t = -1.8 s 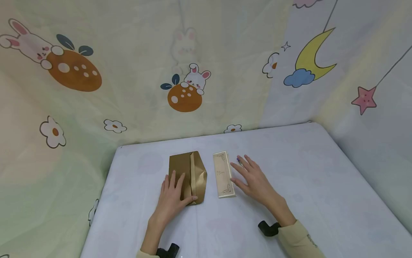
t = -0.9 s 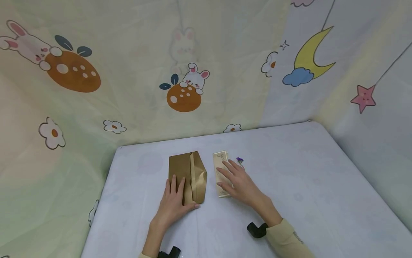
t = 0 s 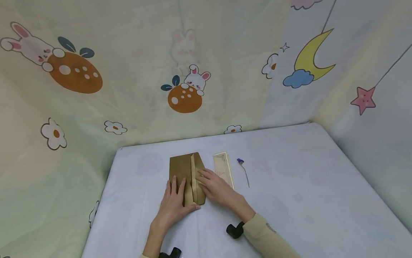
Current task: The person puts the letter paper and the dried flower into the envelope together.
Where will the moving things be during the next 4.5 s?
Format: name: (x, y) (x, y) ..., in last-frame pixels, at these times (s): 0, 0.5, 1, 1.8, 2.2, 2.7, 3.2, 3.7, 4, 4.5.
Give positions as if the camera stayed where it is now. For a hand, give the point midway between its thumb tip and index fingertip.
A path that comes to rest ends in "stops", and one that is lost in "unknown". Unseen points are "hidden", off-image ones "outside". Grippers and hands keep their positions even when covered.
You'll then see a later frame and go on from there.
right hand: (200, 183) (197, 186) (200, 187) (200, 187) (200, 187) (200, 188) (200, 188) (203, 187) (211, 180) (228, 171)

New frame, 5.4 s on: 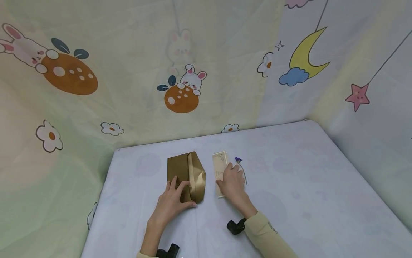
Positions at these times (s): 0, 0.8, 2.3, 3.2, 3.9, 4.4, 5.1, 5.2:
folded cream letter paper: (222, 174) (222, 175) (202, 174) (193, 176) (190, 178) (190, 178) hidden hidden
right hand: (224, 177) (230, 173) (207, 171) (197, 175) (192, 177) stops

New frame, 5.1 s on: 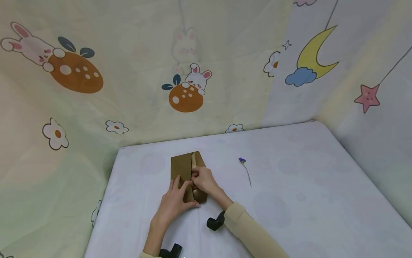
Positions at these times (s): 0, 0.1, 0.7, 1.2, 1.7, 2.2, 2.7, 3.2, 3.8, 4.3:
right hand: (193, 176) (193, 176) (198, 176) (213, 176) (235, 173) (250, 171) stops

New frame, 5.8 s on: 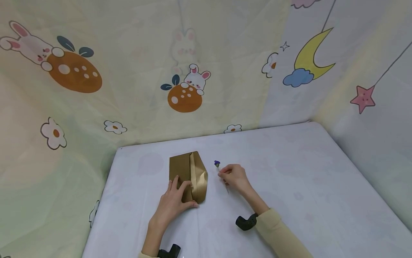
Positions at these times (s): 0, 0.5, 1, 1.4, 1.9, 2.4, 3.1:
purple dried flower: (221, 174) (210, 176) (201, 177) (196, 178) (192, 176) hidden hidden
right hand: (221, 176) (211, 177) (202, 179) (197, 180) (192, 179) (189, 177) (196, 174)

